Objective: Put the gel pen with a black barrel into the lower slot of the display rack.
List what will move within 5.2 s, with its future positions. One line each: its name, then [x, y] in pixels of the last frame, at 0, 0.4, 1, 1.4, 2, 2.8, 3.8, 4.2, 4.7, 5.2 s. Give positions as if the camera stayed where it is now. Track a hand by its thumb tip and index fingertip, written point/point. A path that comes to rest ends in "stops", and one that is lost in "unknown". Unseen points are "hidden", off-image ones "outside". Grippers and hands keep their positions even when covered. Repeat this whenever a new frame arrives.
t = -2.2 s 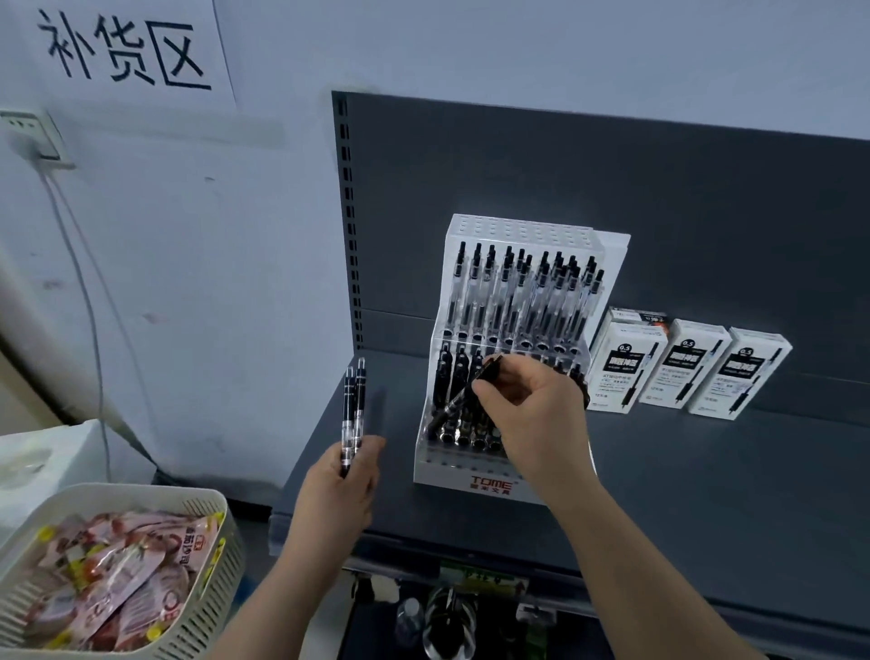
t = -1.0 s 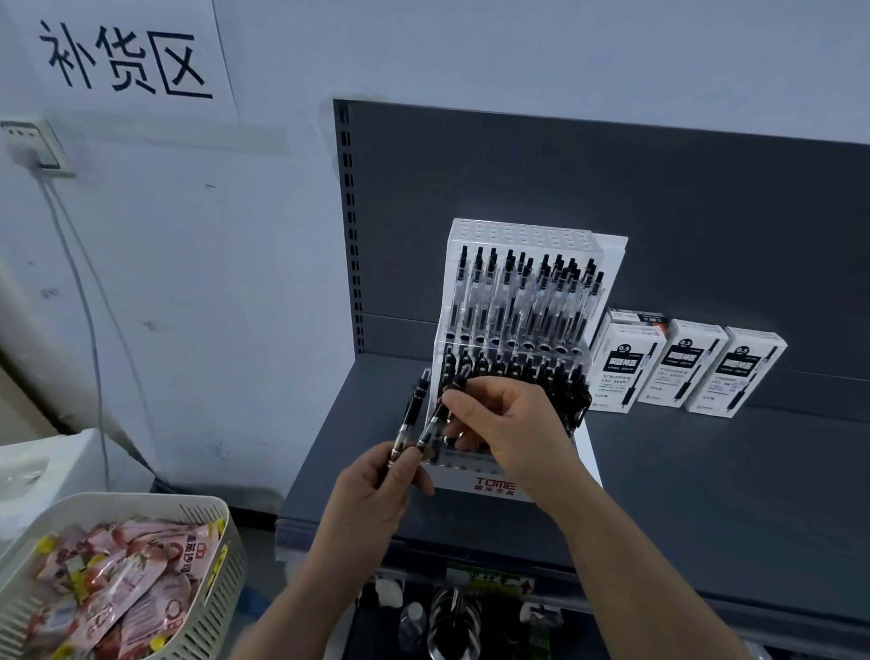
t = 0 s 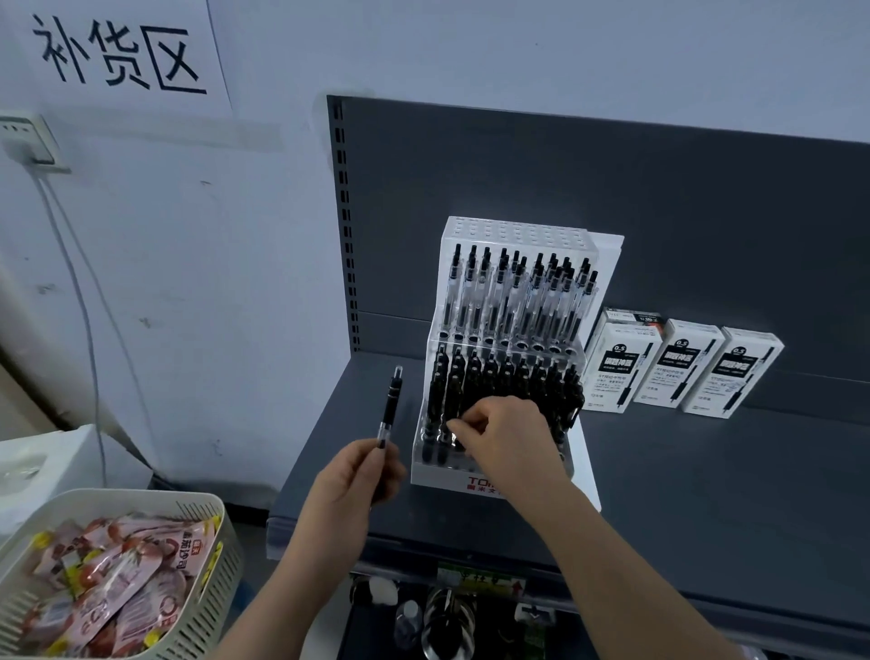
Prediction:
black gel pen: [389, 412] [460, 430] [471, 424] hidden hidden hidden hidden hidden hidden hidden
left hand: [378, 453]/[400, 456] [426, 455]/[449, 462] [389, 445]/[381, 428] [503, 459]/[492, 431] outside outside outside outside outside outside
right hand: [451, 413]/[461, 424] [478, 401]/[477, 393] [469, 402]/[473, 407] [570, 457]/[573, 436] outside outside outside outside outside outside

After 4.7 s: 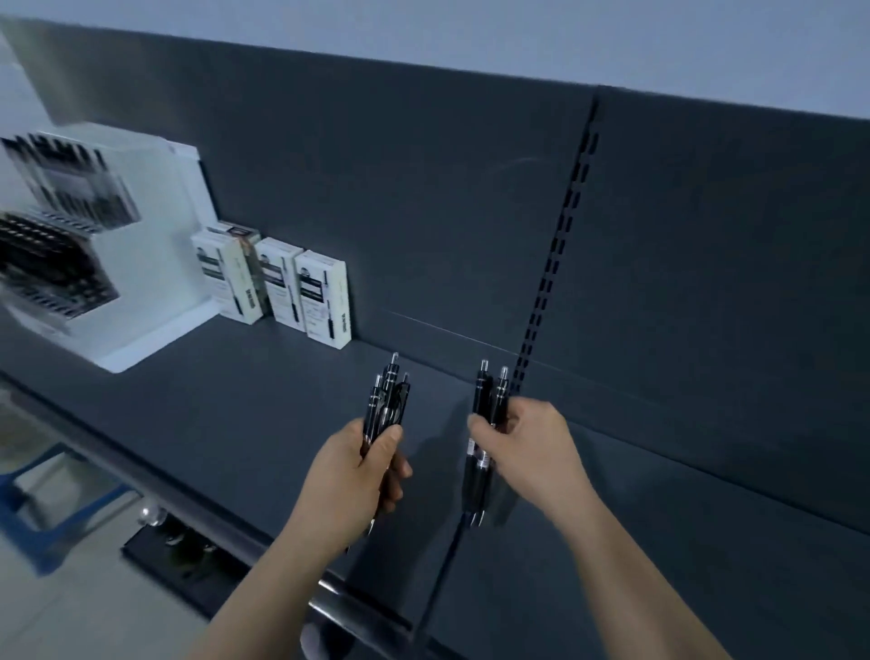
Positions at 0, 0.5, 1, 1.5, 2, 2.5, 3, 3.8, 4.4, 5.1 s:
bunch of black gel pens: [382, 429] [32, 407] outside outside outside outside outside outside stops
bunch of black gel pens: [484, 442] [188, 396] [95, 329] outside outside hidden hidden hidden hidden hidden
left hand: [393, 423]/[394, 452] [38, 395]/[43, 432] outside outside outside outside outside outside outside outside
right hand: [476, 421]/[505, 440] [163, 373]/[186, 394] [63, 311]/[92, 328] outside outside outside outside outside outside [0, 249]/outside

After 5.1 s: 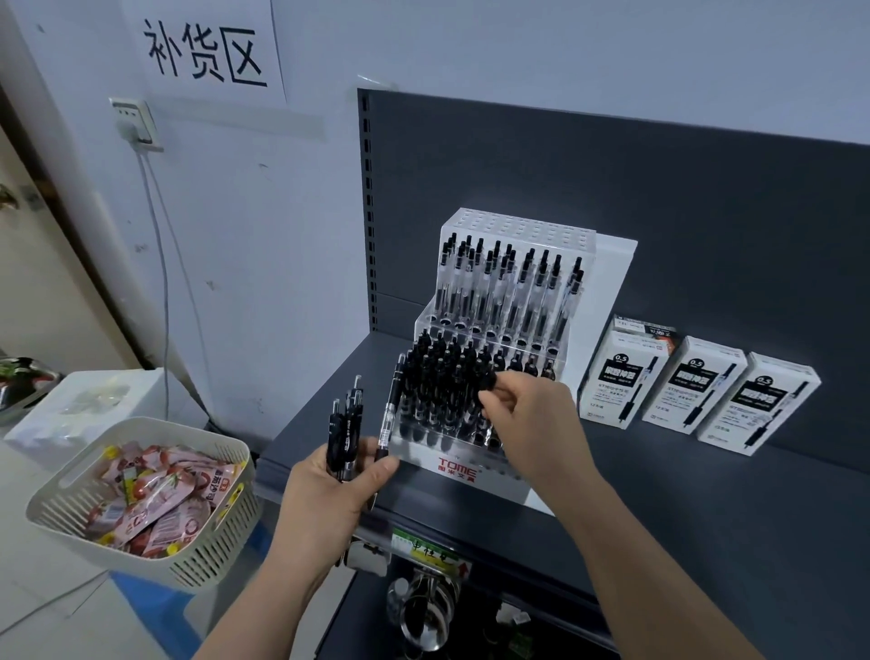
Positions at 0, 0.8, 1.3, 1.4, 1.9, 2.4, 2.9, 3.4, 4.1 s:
bunch of black gel pens: [348, 446] [401, 453] [368, 450] [371, 450] [413, 459] [430, 463] [394, 457] [392, 473] hidden
black gel pen: hidden [470, 427] [498, 398] [494, 399] hidden hidden hidden hidden hidden
black gel pen: hidden hidden hidden hidden [439, 441] [498, 438] [521, 399] [500, 419] hidden
black gel pen: hidden hidden hidden hidden hidden hidden [413, 434] [425, 441] [549, 413]
left hand: [394, 456]/[381, 447] [443, 471]/[435, 471] [386, 458]/[387, 464] [391, 453]/[393, 469] [435, 461]/[444, 480] [459, 476]/[461, 476] [408, 463]/[416, 486] [411, 470]/[430, 485] [401, 468]/[408, 485]
right hand: [485, 388]/[507, 420] [484, 411]/[480, 409] [506, 374]/[506, 371] [495, 386]/[498, 389] [473, 404]/[483, 431] [509, 424]/[503, 423] [530, 373]/[551, 405] [498, 412]/[512, 438] [558, 396]/[567, 397]

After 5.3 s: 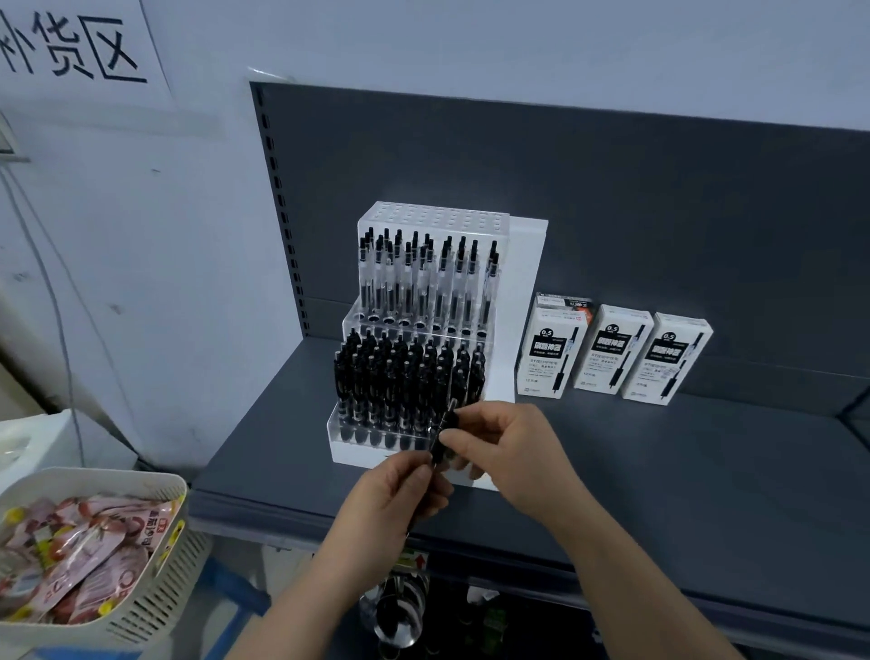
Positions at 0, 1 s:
black gel pen: [436, 453] [476, 399]
left hand: [424, 466]/[448, 464] [404, 459]/[404, 441]
right hand: [443, 435]/[441, 435] [472, 396]/[479, 402]

